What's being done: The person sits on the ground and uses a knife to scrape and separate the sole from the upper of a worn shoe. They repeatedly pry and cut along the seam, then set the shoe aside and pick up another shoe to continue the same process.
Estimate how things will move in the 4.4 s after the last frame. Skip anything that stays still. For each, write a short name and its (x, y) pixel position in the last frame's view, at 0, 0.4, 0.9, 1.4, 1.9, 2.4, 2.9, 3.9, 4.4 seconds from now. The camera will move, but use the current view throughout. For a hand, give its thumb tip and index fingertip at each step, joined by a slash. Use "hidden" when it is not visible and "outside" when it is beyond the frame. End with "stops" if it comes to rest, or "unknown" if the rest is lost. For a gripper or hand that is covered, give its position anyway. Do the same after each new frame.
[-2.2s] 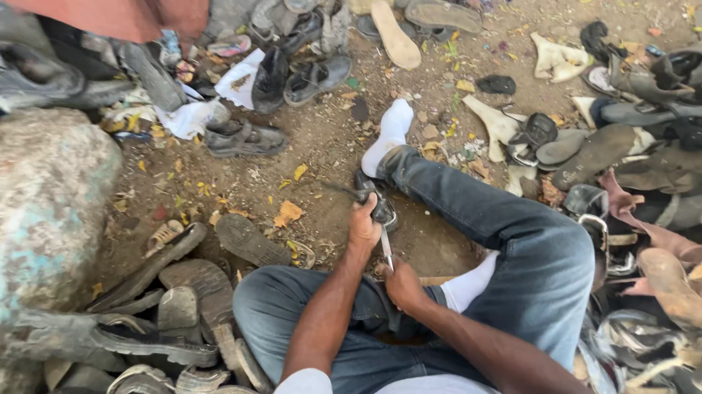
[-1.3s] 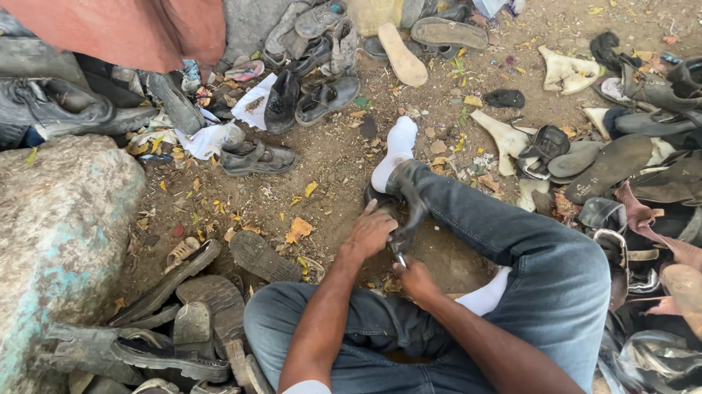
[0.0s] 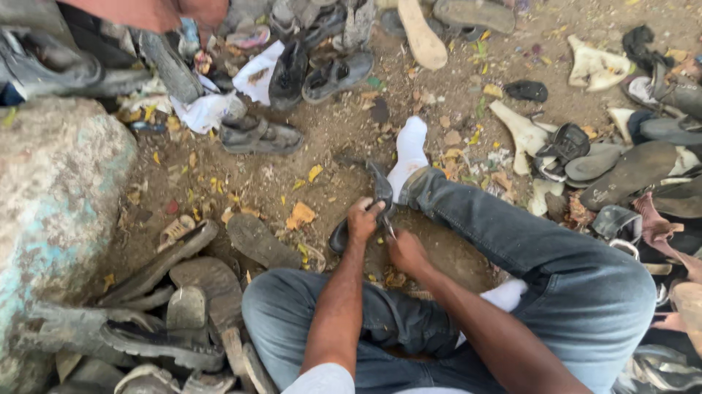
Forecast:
metal knife: (389, 229) (385, 233) (380, 235) (387, 245) (388, 222) (388, 235) (381, 242) (368, 267) (385, 225)
worn shoe with dusty brown sole: (351, 227) (355, 227) (357, 223) (359, 221) (373, 208) (375, 211) (376, 208) (375, 215) (381, 216)
black leather shoe upper: (378, 184) (370, 180) (361, 181) (375, 187) (379, 184) (382, 184) (382, 185) (353, 201) (351, 191)
left hand: (386, 200)/(377, 201) (379, 195)/(378, 201) (370, 192)/(369, 192) (371, 217)/(360, 206) (383, 217)/(378, 215) (382, 217)/(378, 215) (383, 212)/(379, 211) (347, 188)/(346, 190) (362, 218)/(358, 217)
right hand: (387, 241)/(391, 243) (381, 246)/(387, 246) (386, 259)/(389, 247) (385, 249)/(388, 243) (387, 228)/(390, 226) (390, 245)/(399, 257) (377, 252)/(389, 260) (370, 290)/(375, 295) (390, 240)/(388, 222)

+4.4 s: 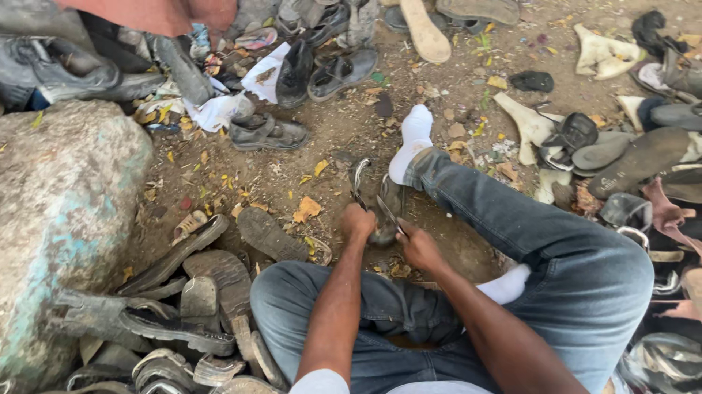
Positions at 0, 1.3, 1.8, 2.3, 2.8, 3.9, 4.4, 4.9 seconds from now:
metal knife: (392, 219) (380, 233) (380, 229) (397, 234) (371, 254) (395, 226) (394, 235) (388, 232)
black leather shoe upper: (358, 186) (357, 196) (357, 213) (338, 221) (310, 213) (343, 194) (328, 198) hidden
left hand: (369, 212)/(365, 212) (354, 218)/(344, 216) (352, 226)/(338, 212) (328, 231)/(312, 225) (313, 218)/(302, 218) (372, 210)/(363, 204) (332, 207)/(323, 207) outside
right hand: (396, 233)/(395, 216) (393, 254)/(382, 227) (404, 250)/(384, 226) (426, 262)/(425, 253) (387, 266)/(373, 249) (402, 241)/(395, 222) (412, 254)/(401, 232) (404, 257)/(397, 239)

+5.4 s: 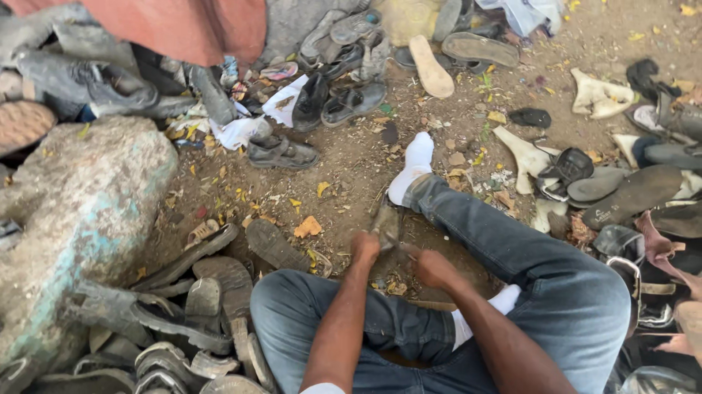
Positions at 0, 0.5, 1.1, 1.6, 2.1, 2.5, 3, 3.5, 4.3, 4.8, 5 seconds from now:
metal knife: (404, 247) (406, 222) (401, 243) (390, 247) (411, 203) (394, 229) (390, 229) (392, 237) (383, 245) (375, 250) (374, 264)
worn shoe with dusty brown sole: (385, 222) (303, 220) (104, 316) stops
dusty black strap shoe: (283, 154) (283, 154) (283, 154) (297, 162) (367, 211) (376, 212) stops
left hand: (378, 226)/(369, 233) (303, 232)/(305, 232) (317, 169)/(307, 180) (285, 170)/(279, 163) (369, 220)/(365, 216) (378, 225)/(371, 217) (380, 231)/(374, 223) (378, 231)/(374, 224) (378, 226)/(373, 218) (377, 222)/(371, 217) (375, 219)/(372, 213)
right hand: (412, 262)/(405, 246) (416, 243)/(416, 222) (409, 260)/(409, 241) (398, 267)/(400, 249) (411, 227)/(416, 212) (404, 246)/(404, 232) (400, 260)/(403, 238) (405, 266)/(405, 240) (387, 256)/(387, 264) (377, 262)/(378, 265) (373, 270)/(374, 270)

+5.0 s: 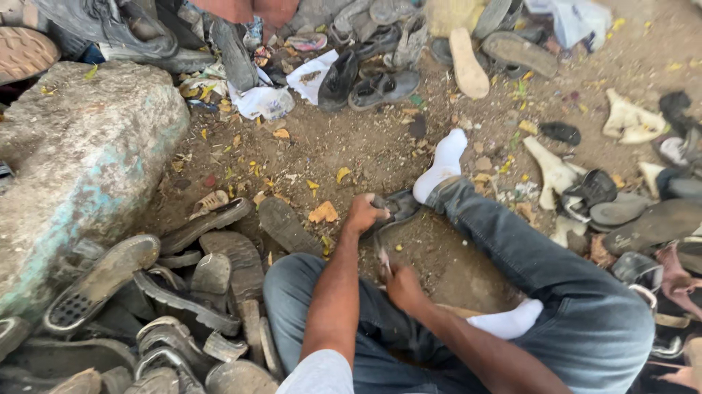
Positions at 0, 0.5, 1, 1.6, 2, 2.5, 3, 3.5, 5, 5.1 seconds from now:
metal knife: (383, 258) (398, 256) (425, 233) (418, 257) (419, 268) (418, 277) (415, 271) (404, 266) (419, 238) (421, 234)
dusty black strap shoe: (395, 209) (392, 209) (402, 210) (408, 219) (412, 222) (414, 226) (419, 226) (414, 225) (376, 237) (378, 239)
left hand: (391, 214)/(388, 206) (373, 228)/(374, 224) (415, 225)/(403, 221) (418, 231)/(404, 232) (422, 232)/(418, 227) (422, 224)/(420, 223) (421, 215)/(416, 216) (415, 208)/(414, 206) (416, 212)/(408, 209) (416, 206)/(405, 201)
right hand: (381, 264)/(382, 265) (397, 269)/(399, 271) (424, 252)/(424, 249) (421, 274)/(423, 276) (418, 277)/(422, 283) (419, 292)/(422, 286) (411, 285)/(410, 282) (397, 266)/(393, 266) (416, 247)/(416, 235) (415, 240)/(416, 233)

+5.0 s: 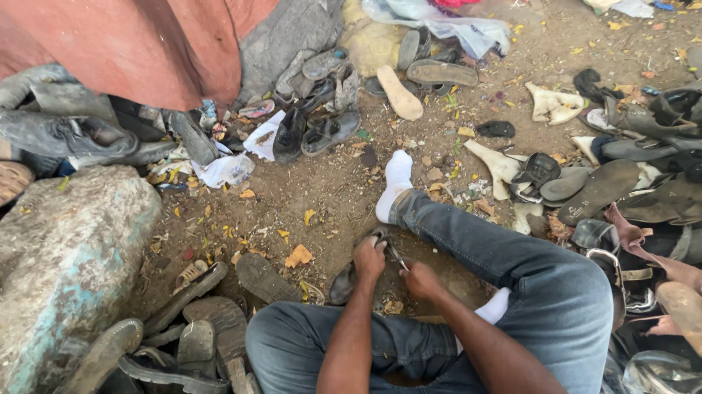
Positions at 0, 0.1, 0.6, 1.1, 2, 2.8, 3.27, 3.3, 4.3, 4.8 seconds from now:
metal knife: (397, 258) (397, 254) (392, 261) (393, 269) (389, 280) (391, 283) (394, 272) (393, 273) (390, 260) (388, 276)
dusty black strap shoe: (355, 268) (357, 270) (358, 260) (360, 261) (359, 257) (367, 250) (377, 244) (376, 244) (372, 244) (370, 241)
black strapped shoe upper: hidden hidden hidden hidden hidden (357, 228) (374, 235) (373, 235) (370, 228) (369, 228)
left hand: (387, 235)/(380, 234) (385, 230)/(376, 227) (376, 234)/(372, 236) (375, 235)/(373, 234) (370, 228)/(370, 233) (357, 218)/(361, 222) (386, 260)/(371, 252) (388, 267)/(372, 258) (381, 255)/(374, 256) (377, 253)/(373, 255)
right hand: (396, 268)/(394, 257) (393, 262)/(394, 254) (400, 280)/(400, 272) (393, 281)/(396, 278) (389, 289)/(388, 281) (402, 303)/(403, 299) (392, 276)/(391, 267) (393, 276)/(390, 267) (388, 267)/(387, 260) (394, 288)/(393, 286)

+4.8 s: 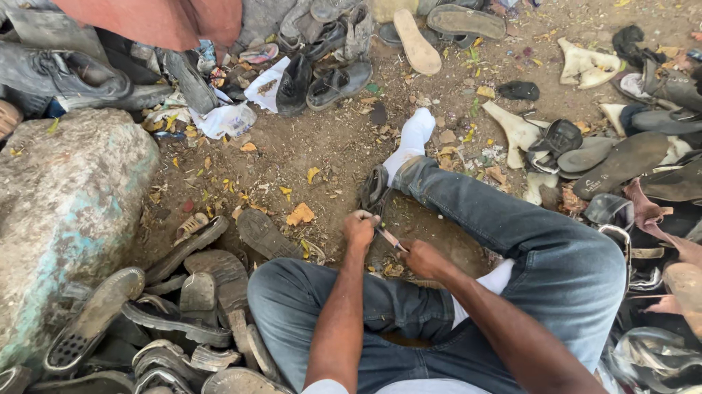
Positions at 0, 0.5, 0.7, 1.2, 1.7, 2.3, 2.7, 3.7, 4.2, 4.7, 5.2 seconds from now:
metal knife: (391, 239) (377, 254) (377, 261) (377, 270) (388, 238) (387, 201) (392, 219) (401, 241) (408, 226) (397, 223) (401, 237)
dusty black strap shoe: (374, 202) (372, 208) (372, 210) (380, 216) (388, 203) (385, 203) (389, 208) (389, 197) (389, 197) (383, 198) (373, 205)
black strapped shoe upper: (374, 189) (367, 193) (365, 194) (355, 194) (343, 188) (370, 185) (369, 190) (328, 214) (637, 272) hidden hidden
left hand: (380, 215)/(376, 217) (373, 205)/(369, 206) (369, 204)/(365, 205) (357, 201)/(357, 202) (345, 181)/(352, 186) (378, 203)/(368, 205) (372, 211)/(366, 211) (327, 220)/(321, 221) (555, 318)/(580, 283) (379, 202)/(372, 193) (364, 220)/(362, 220)
right hand: (395, 250)/(395, 248) (377, 265)/(380, 267) (376, 277)/(378, 276) (369, 295)/(372, 286) (383, 243)/(386, 241) (391, 209)/(387, 191) (397, 229)/(396, 230) (433, 261)/(416, 242) (420, 244)/(418, 238) (407, 241)/(402, 224) (414, 282)/(414, 240)

